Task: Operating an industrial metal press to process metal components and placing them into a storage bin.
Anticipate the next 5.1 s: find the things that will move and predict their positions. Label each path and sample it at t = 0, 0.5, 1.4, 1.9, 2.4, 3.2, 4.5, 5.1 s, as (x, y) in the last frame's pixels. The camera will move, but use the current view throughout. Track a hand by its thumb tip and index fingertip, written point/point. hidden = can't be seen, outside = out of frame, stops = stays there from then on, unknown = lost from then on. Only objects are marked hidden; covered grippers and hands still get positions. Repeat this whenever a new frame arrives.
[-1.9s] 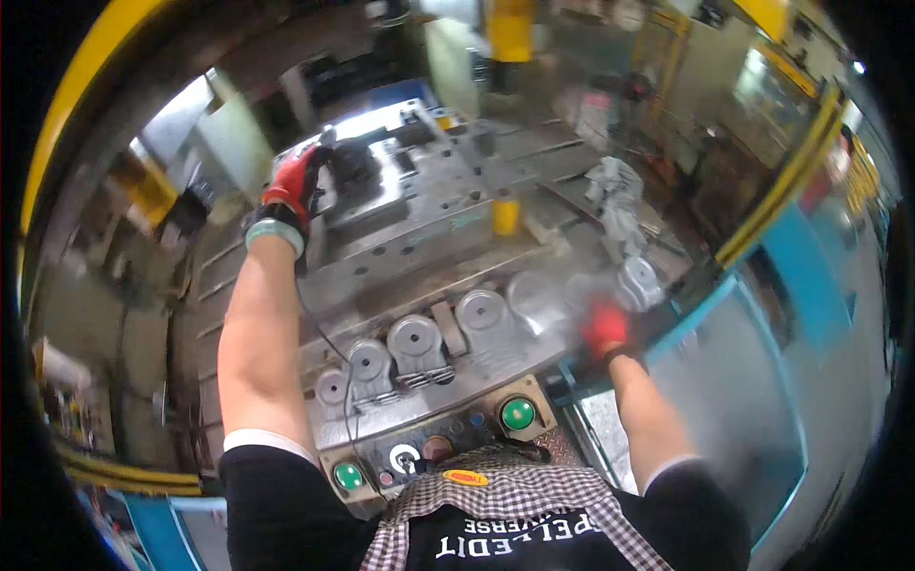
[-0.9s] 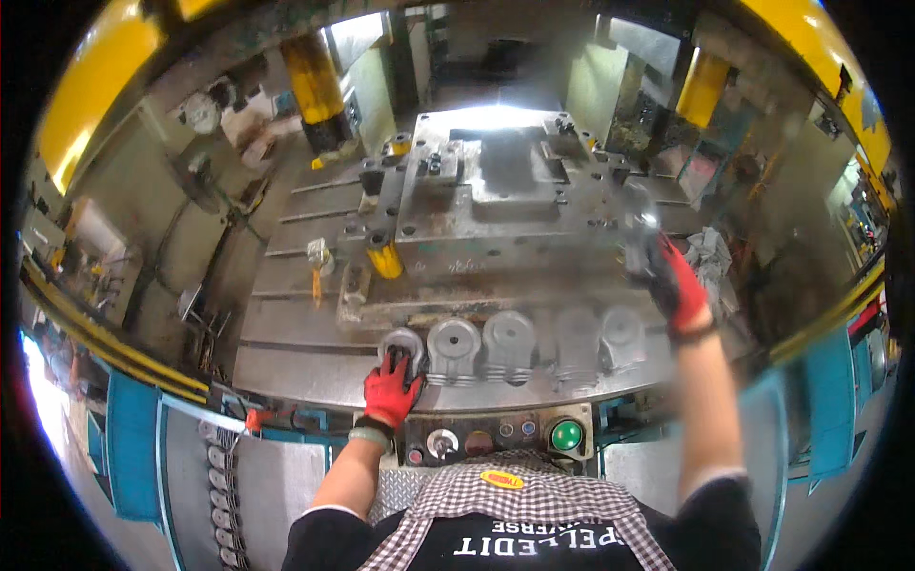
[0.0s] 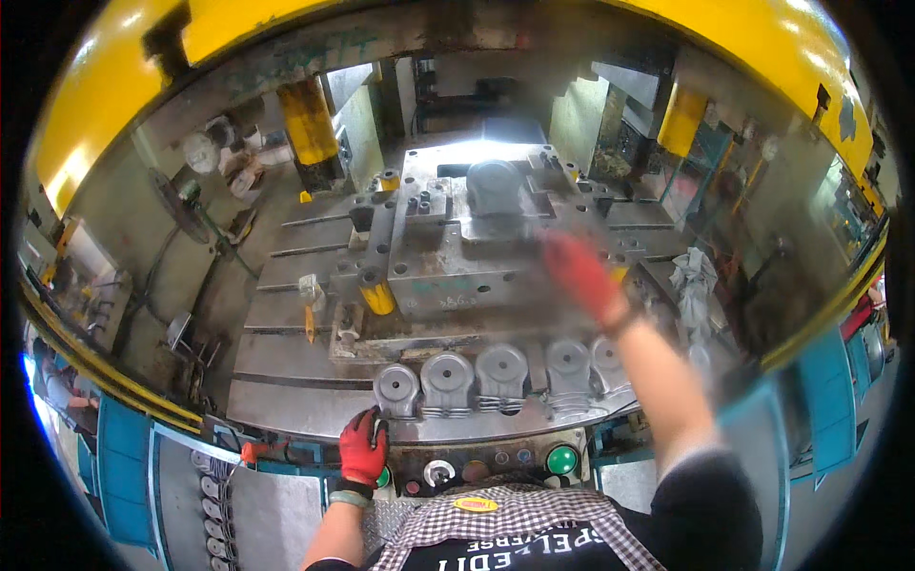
round-headed stamped metal bracket: (495, 191) (495, 191) (495, 191) (495, 191) (515, 184) (344, 386) (394, 385) (394, 385)
round-headed stamped metal bracket: hidden (698, 365) (698, 365) (698, 365) (698, 365) (649, 364) (498, 186) (493, 185)
left hand: (387, 432)/(374, 411) (398, 490)/(383, 471) (394, 485)/(381, 470) (397, 400)/(385, 393) (519, 204)/(488, 168) (326, 408)/(324, 390) (345, 447)/(331, 424) (360, 451)/(348, 432)
right hand: (543, 258)/(539, 245) (575, 479)/(568, 467) (568, 471)/(562, 462) (570, 485)/(562, 465) (634, 438)/(646, 419) (635, 376)/(660, 358) (516, 170)/(512, 176) (495, 165)/(492, 167)

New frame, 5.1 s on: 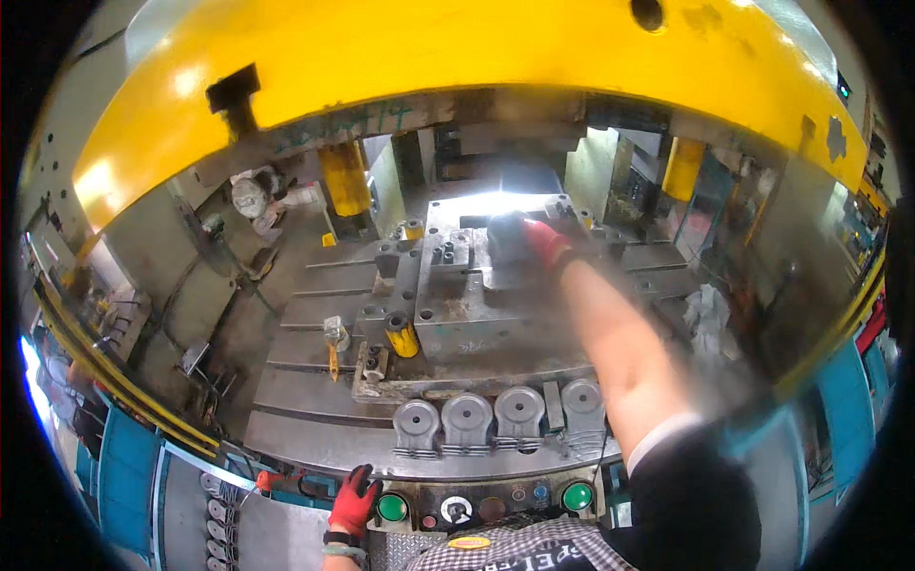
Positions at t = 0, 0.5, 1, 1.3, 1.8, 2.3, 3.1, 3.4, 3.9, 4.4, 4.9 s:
round-headed stamped metal bracket: (509, 237) (507, 248) (507, 248) (507, 248) (507, 248) (507, 248) (469, 240) (394, 394) (415, 418) stops
round-headed stamped metal bracket: hidden hidden (662, 411) (662, 411) (662, 411) (662, 411) (662, 411) (662, 411) (662, 351) (526, 237) (509, 245)
left hand: (379, 487)/(368, 468) (391, 513)/(381, 502) (409, 529)/(391, 508) (408, 524)/(390, 503) unknown
right hand: (510, 218)/(507, 219) (551, 382)/(540, 369) (587, 514)/(578, 507) (582, 515)/(577, 505) (578, 513)/(572, 500) (581, 515)/(576, 501) (685, 432)/(671, 423) (689, 430)/(670, 423) (694, 394)/(677, 369) (564, 227)/(533, 217) (577, 292)/(541, 287)

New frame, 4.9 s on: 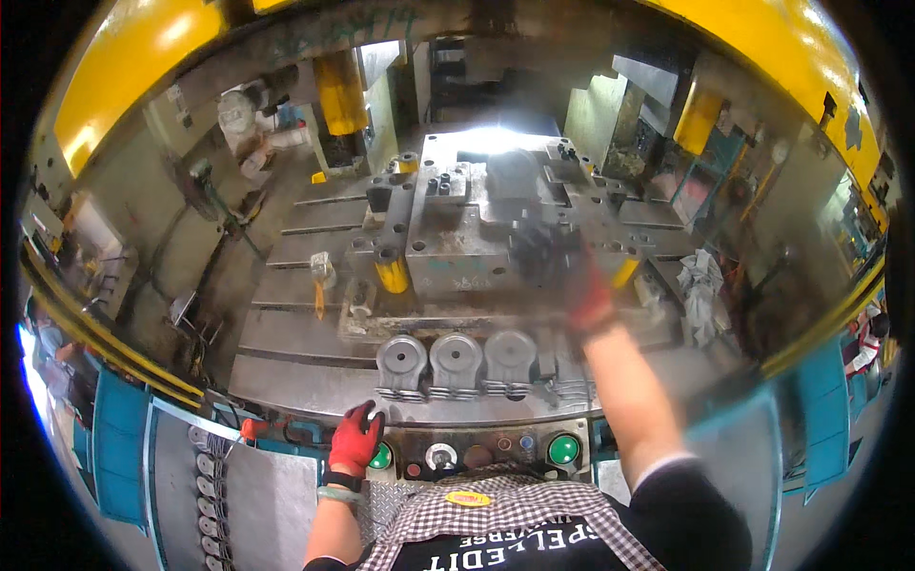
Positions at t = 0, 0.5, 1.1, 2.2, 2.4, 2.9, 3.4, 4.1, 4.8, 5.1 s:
round-headed stamped metal bracket: (512, 178) (512, 178) (512, 178) (506, 169) (511, 168) (437, 199) (336, 374) (359, 372) stops
round-headed stamped metal bracket: (617, 352) (617, 352) (617, 352) (617, 352) (617, 352) (617, 351) (626, 339) (521, 178) (513, 179) (513, 179)
left hand: (379, 418)/(371, 405) (397, 469)/(382, 448) (396, 462)/(382, 443) (534, 192)/(495, 158) (538, 188)/(495, 158) (426, 224)/(433, 213) (343, 394)/(323, 370) (363, 408)/(339, 382) (408, 473)/(387, 451) (399, 471)/(385, 453)
right hand: (580, 233)/(542, 225) (561, 475)/(561, 456) (558, 467)/(559, 451) (605, 429)/(603, 421) (631, 395)/(645, 375) (646, 366)/(627, 357) (651, 362)/(641, 347) (553, 165)/(533, 158) (559, 466)/(560, 449) (555, 470)/(558, 457)

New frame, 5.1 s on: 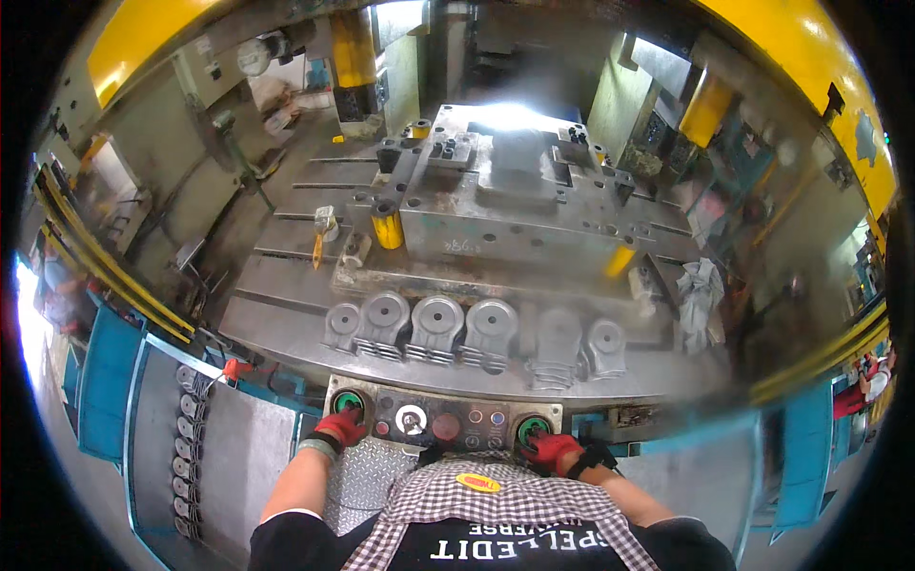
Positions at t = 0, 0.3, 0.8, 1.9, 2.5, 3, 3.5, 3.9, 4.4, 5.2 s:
round-headed stamped metal bracket: (516, 154) (516, 154) hidden (515, 138) (339, 296) (342, 317) stops
round-headed stamped metal bracket: (606, 344) (606, 344) (606, 344) (606, 344) (613, 345) (595, 256) (536, 154) (517, 150) stops
left hand: (368, 430)/(359, 410) (367, 428)/(357, 407) (365, 427)/(356, 407) (529, 134)/(508, 123) (307, 323)/(317, 306) (354, 348)/(344, 318) (336, 360)/(325, 332) (360, 397)/(357, 376) (361, 410)/(356, 390) (366, 427)/(356, 404)
right hand: (523, 454)/(529, 441) (524, 452)/(529, 439) (523, 452)/(529, 439) (638, 359)/(616, 346) (649, 366)/(627, 352) (638, 312)/(616, 289) (542, 157)/(546, 138) (595, 184)/(552, 173) (568, 181)/(524, 168) (525, 451)/(528, 436)

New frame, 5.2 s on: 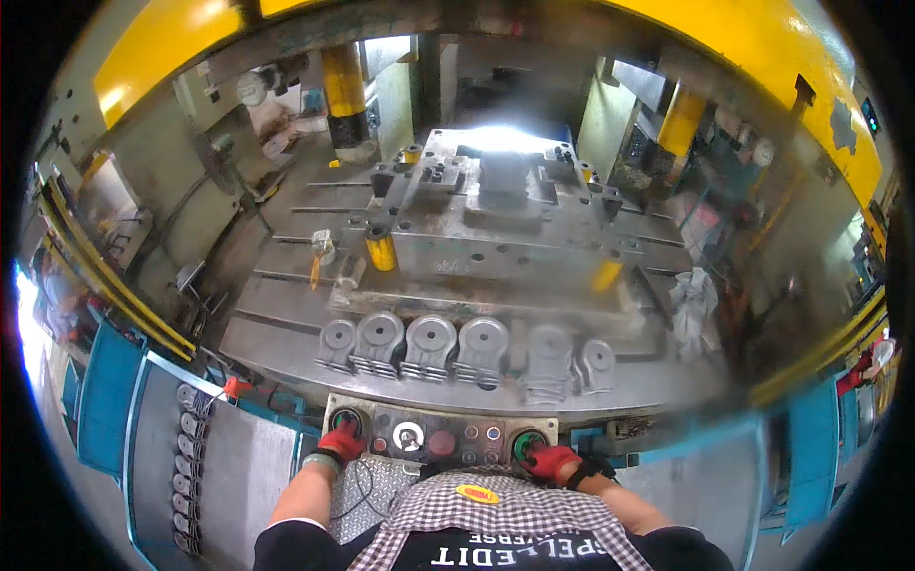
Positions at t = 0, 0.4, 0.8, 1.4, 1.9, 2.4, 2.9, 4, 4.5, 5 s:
round-headed stamped metal bracket: (503, 177) (503, 177) (503, 177) (503, 177) (507, 160) (332, 308) (341, 335) stops
round-headed stamped metal bracket: (596, 363) (596, 363) (596, 363) (596, 363) (596, 363) (598, 359) (595, 322) (503, 174) stops
left hand: (365, 444)/(355, 423) (368, 438)/(356, 419) (367, 439)/(356, 420) (522, 188)/(489, 157) (520, 153)/(509, 151) (310, 322)/(322, 310) (350, 358)/(344, 335) (365, 438)/(351, 425) (370, 445)/(355, 427) (369, 444)/(355, 426)
right hand: (523, 465)/(526, 452) (524, 464)/(529, 453) (522, 464)/(527, 452) (536, 446)/(535, 441) (632, 385)/(610, 373) (638, 372)/(609, 361) (629, 358)/(612, 339) (527, 382)/(524, 374) (529, 468)/(527, 451) (527, 465)/(528, 449)

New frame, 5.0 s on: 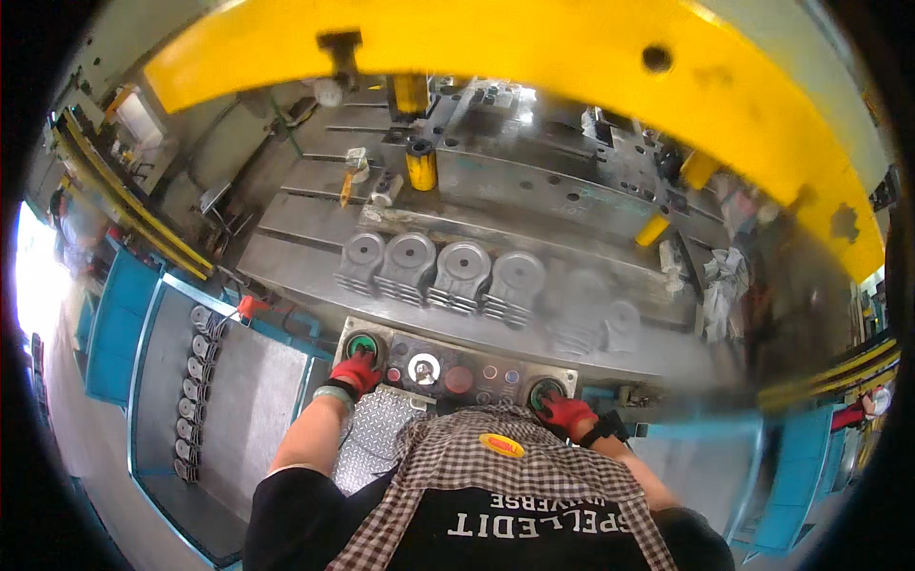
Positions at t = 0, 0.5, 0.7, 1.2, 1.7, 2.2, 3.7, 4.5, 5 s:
round-headed stamped metal bracket: (559, 107) (559, 107) (559, 107) (554, 100) (429, 140) (363, 247) (313, 311) (205, 373) (199, 345)
left hand: (381, 374)/(369, 354) (394, 368)/(381, 352) (469, 265)/(472, 256) (585, 128)/(557, 89) (396, 154)/(415, 149) (361, 276)/(354, 245) (292, 334)/(301, 321) (205, 386)/(206, 381) (201, 354)/(206, 350)
right hand: (538, 416)/(542, 399) (537, 415)/(538, 398) (539, 411)/(539, 397) (613, 396)/(598, 384) (650, 380)/(626, 364) (665, 387)/(644, 372) (645, 368)/(624, 352) (269, 313)/(265, 301) (250, 311)/(261, 304)

